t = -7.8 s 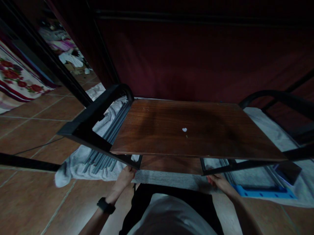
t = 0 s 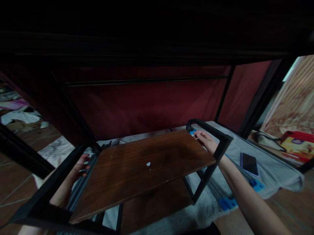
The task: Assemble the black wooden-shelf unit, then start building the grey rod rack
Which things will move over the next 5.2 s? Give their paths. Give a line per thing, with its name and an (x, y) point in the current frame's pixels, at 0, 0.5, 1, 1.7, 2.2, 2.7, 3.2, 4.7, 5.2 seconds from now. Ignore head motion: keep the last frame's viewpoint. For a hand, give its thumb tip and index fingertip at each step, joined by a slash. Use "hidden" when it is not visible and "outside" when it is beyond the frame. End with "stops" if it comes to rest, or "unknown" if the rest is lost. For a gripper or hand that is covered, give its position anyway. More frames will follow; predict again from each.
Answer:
black-framed wooden shelf unit: (149, 168) (149, 168) (152, 167) (153, 168) (150, 168) (149, 168) (149, 168) (155, 167) (167, 165)
right hand: (196, 133)/(194, 135) (191, 128)/(189, 132) (191, 130)/(190, 131) (190, 129)/(190, 131) (190, 127)/(191, 131) (190, 128)/(190, 131) (190, 129)/(191, 132) (192, 131)/(193, 134) (201, 180)/(203, 180)

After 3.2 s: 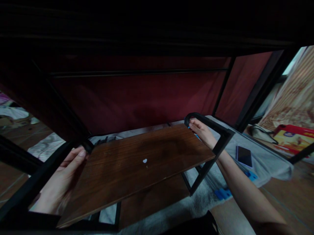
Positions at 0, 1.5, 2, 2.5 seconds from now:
black-framed wooden shelf unit: (146, 164) (153, 163) (165, 159) (163, 158)
right hand: (189, 123)/(189, 127) (191, 125)/(191, 128) (199, 173)/(200, 173) unknown

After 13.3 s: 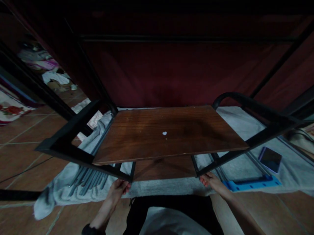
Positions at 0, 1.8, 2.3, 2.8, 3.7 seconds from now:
black-framed wooden shelf unit: (165, 137) (175, 134) (177, 133) stops

